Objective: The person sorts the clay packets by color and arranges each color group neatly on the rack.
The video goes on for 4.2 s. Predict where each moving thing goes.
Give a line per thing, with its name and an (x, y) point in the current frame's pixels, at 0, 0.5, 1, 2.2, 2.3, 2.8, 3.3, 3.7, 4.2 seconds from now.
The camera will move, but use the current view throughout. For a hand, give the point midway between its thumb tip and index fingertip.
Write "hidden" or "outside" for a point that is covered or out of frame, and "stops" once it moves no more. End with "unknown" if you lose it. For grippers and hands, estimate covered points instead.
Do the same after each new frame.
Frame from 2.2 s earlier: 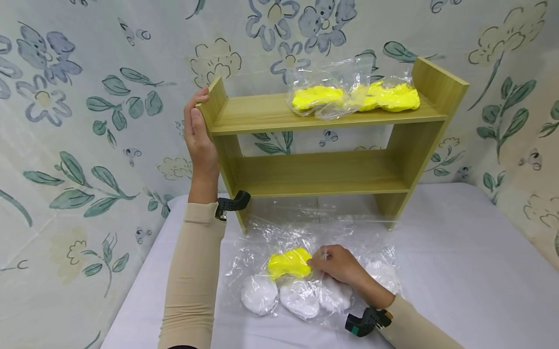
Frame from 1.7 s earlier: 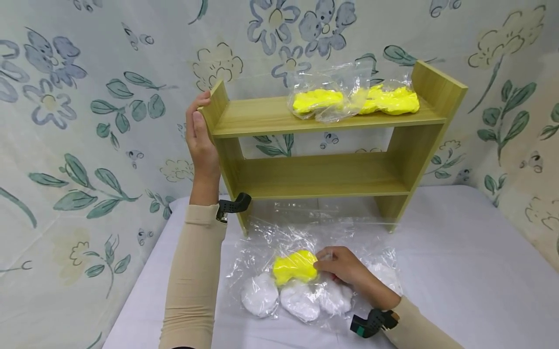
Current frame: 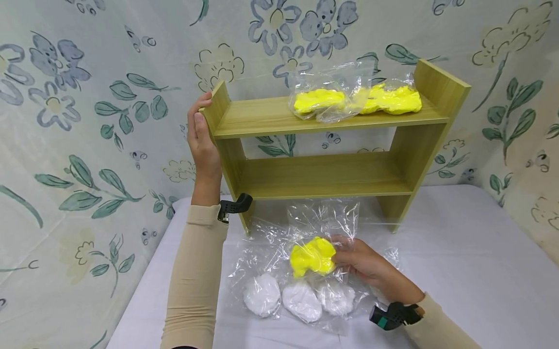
yellow clay packet: (313, 257) (313, 258) (316, 257) (338, 243) (340, 241) (356, 230) (372, 222) (379, 191) (365, 146)
right hand: (335, 251) (335, 247) (335, 245) (363, 237) (367, 235) (386, 225) (405, 215) (414, 183) (402, 136)

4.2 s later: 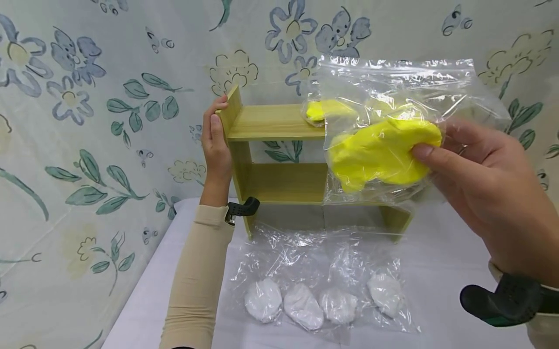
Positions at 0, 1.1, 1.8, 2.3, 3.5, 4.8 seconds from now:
yellow clay packet: (384, 153) (302, 88) (290, 92) (286, 106) (284, 115) (284, 115)
right hand: (418, 145) (321, 71) (303, 78) (307, 101) (338, 86) (405, 153)

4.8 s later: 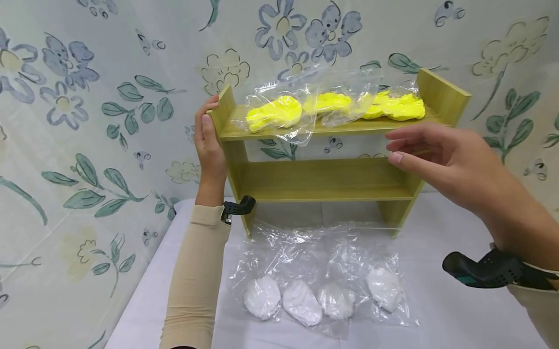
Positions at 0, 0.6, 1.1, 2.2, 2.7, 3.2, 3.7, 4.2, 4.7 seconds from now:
white clay packet: (383, 288) (383, 288) (383, 288) (383, 288) (379, 288) (376, 289) (375, 289) (378, 282) (392, 268)
right hand: (394, 149) (410, 206) (408, 237) (401, 275) (392, 280) (386, 281) (381, 281) (383, 274) (398, 261)

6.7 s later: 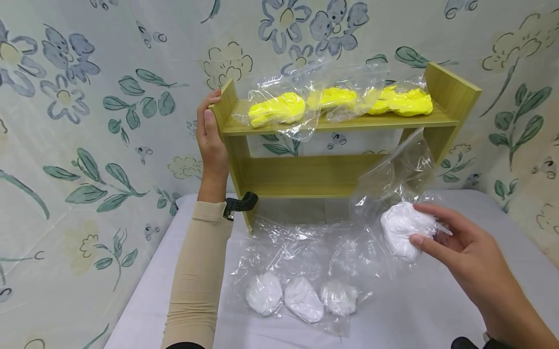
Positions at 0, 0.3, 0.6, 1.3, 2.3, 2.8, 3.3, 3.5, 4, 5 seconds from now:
white clay packet: (407, 229) (394, 206) (386, 183) (384, 170) (377, 173) stops
right hand: (421, 223) (406, 197) (398, 174) (390, 160) (386, 165) (389, 164) (398, 169) (401, 174) (404, 197) (387, 247)

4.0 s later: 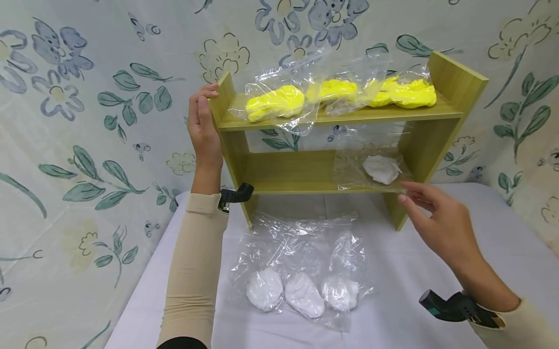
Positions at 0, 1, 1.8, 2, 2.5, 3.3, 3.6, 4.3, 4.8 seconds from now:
white clay packet: (340, 293) (340, 293) (340, 293) (340, 293) (340, 293) (339, 293) (340, 292) (344, 288) (353, 283)
right hand: (407, 193) (389, 243) (371, 269) (366, 275) (356, 283) (353, 291) (353, 289) (355, 284) (360, 280)

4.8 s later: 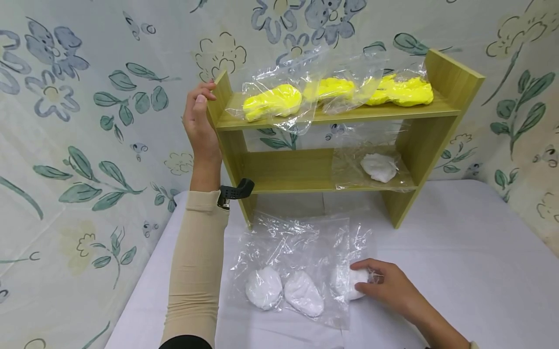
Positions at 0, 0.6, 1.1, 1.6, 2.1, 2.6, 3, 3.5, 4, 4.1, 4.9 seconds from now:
white clay packet: (351, 281) (373, 258) (373, 259) (374, 255) (369, 269) (362, 236) (353, 197) (345, 169) (340, 159) (341, 162) (339, 164)
right hand: (358, 278) (383, 257) (384, 257) (388, 254) (387, 268) (379, 236) (368, 194) (355, 166) (350, 154) (350, 156) (353, 161)

